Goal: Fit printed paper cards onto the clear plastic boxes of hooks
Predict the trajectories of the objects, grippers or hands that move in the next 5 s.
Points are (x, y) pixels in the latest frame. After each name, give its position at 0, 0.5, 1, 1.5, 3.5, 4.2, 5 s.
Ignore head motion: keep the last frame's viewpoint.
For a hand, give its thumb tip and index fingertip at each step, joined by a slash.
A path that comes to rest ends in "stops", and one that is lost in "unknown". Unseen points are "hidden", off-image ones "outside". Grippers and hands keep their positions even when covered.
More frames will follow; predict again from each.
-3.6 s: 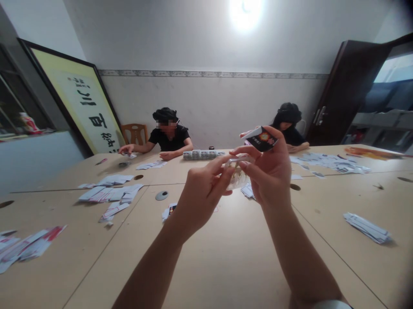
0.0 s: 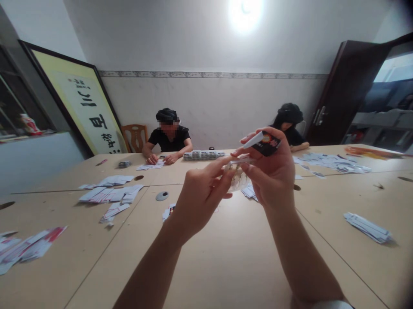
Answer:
clear plastic box of hooks: (237, 175) (237, 175) (232, 170) (234, 168) (226, 170) (228, 167) (223, 163)
black printed paper card: (263, 142) (262, 142) (256, 137) (251, 138) (237, 150) (236, 151) (242, 155)
left hand: (239, 174)/(240, 159) (238, 173)/(240, 158) (231, 163)/(227, 149) (237, 164)/(229, 164) (136, 162)/(119, 168) (228, 170)/(225, 156) (229, 164)/(219, 150)
right hand: (240, 165)/(261, 134) (238, 165)/(260, 133) (234, 162)/(255, 131) (227, 164)/(251, 133) (218, 163)/(237, 142) (222, 158)/(235, 143) (234, 152)/(241, 152)

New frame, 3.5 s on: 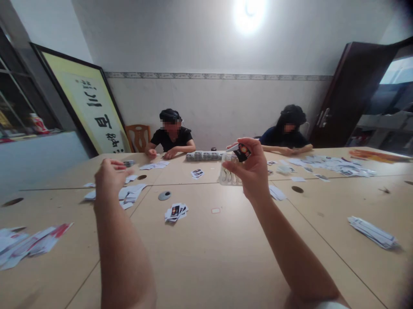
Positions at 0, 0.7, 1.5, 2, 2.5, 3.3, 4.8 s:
clear plastic box of hooks: (229, 171) (231, 168) (227, 164) (225, 164) (224, 163) (228, 165) (231, 168)
black printed paper card: (240, 151) (239, 152) (245, 156) (236, 160) (234, 161) (236, 159) (238, 163)
left hand: (141, 162)/(124, 167) (231, 171)/(228, 156) (233, 165)/(223, 151) (233, 163)/(222, 151) (228, 159)/(220, 150) (225, 152)/(224, 151) (233, 157)/(224, 156)
right hand: (222, 164)/(240, 143) (225, 159)/(239, 145) (237, 153)/(244, 153) (228, 161)/(234, 159) (231, 158)/(236, 159) (234, 156)/(238, 157) (235, 161)/(238, 160)

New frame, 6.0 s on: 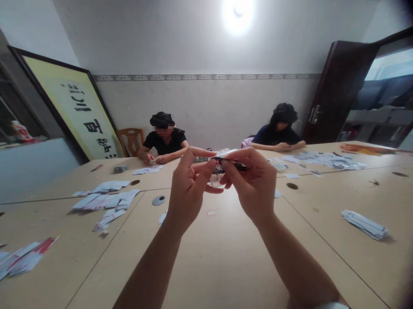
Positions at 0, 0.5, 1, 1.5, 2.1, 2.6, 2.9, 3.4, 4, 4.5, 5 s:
black printed paper card: (227, 165) (228, 165) (226, 162) (224, 162) (218, 159) (218, 158) (219, 158) (221, 161) stops
left hand: (223, 161)/(215, 159) (222, 161)/(214, 158) (218, 162)/(214, 161) (218, 162)/(213, 160) (213, 157)/(206, 157) (211, 154)/(203, 156) (213, 157)/(204, 158) (216, 162)/(209, 162) (216, 167)/(212, 168) (217, 168)/(211, 166) (218, 164)/(210, 165)
right hand: (223, 163)/(226, 162) (222, 163)/(226, 161) (218, 161)/(223, 159) (218, 161)/(222, 158) (216, 159)/(225, 157) (227, 153)/(233, 161) (229, 152)/(233, 160) (231, 151)/(237, 163) (234, 153)/(240, 166) (232, 153)/(239, 166) (232, 152)/(244, 164)

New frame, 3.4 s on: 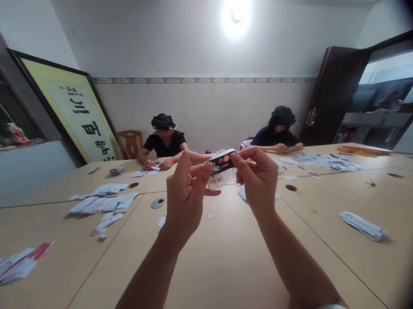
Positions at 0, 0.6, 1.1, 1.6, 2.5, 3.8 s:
clear plastic box of hooks: (221, 171) (224, 172) (224, 172) (223, 172) (219, 172) (211, 167)
black printed paper card: (221, 163) (224, 165) (223, 165) (223, 164) (219, 164) (210, 157)
left hand: (217, 165)/(210, 165) (217, 170)/(212, 170) (218, 170)/(212, 169) (218, 166)/(211, 167) (213, 157)/(205, 161) (206, 167)/(200, 153)
right hand: (231, 154)/(237, 165) (234, 155)/(240, 168) (232, 156)/(239, 168) (232, 154)/(244, 166) (233, 150)/(243, 163) (224, 158)/(224, 153)

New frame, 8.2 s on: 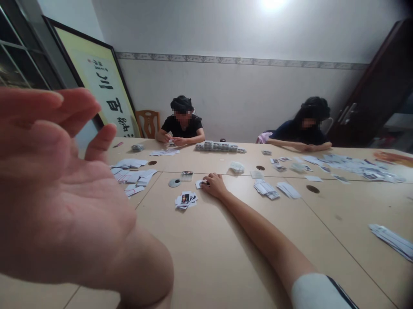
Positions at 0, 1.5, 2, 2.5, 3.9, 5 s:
black printed paper card: (201, 184) (200, 180) (192, 195) (211, 172) (227, 152) (231, 148)
right hand: (202, 183)/(204, 178) (199, 183)/(200, 180) (189, 193)/(190, 190) (209, 169)/(210, 169) (227, 151)/(232, 152) (230, 151)/(235, 153)

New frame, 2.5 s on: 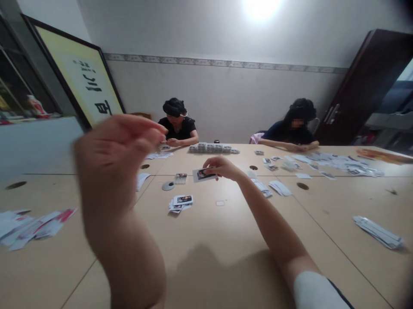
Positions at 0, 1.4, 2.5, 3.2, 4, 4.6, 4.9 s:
black printed paper card: (205, 174) (218, 154) (222, 150) (223, 149) (221, 145) (231, 146) (226, 146)
left hand: (176, 139)/(175, 136) (217, 151)/(222, 144) (216, 151)/(220, 142) (214, 151)/(218, 142) (206, 138)/(205, 132) (236, 149)/(233, 146) (223, 143)/(221, 145)
right hand: (202, 172)/(203, 171) (218, 153)/(224, 154) (221, 153)/(226, 155) (221, 154)/(225, 158) (234, 144)/(236, 152) stops

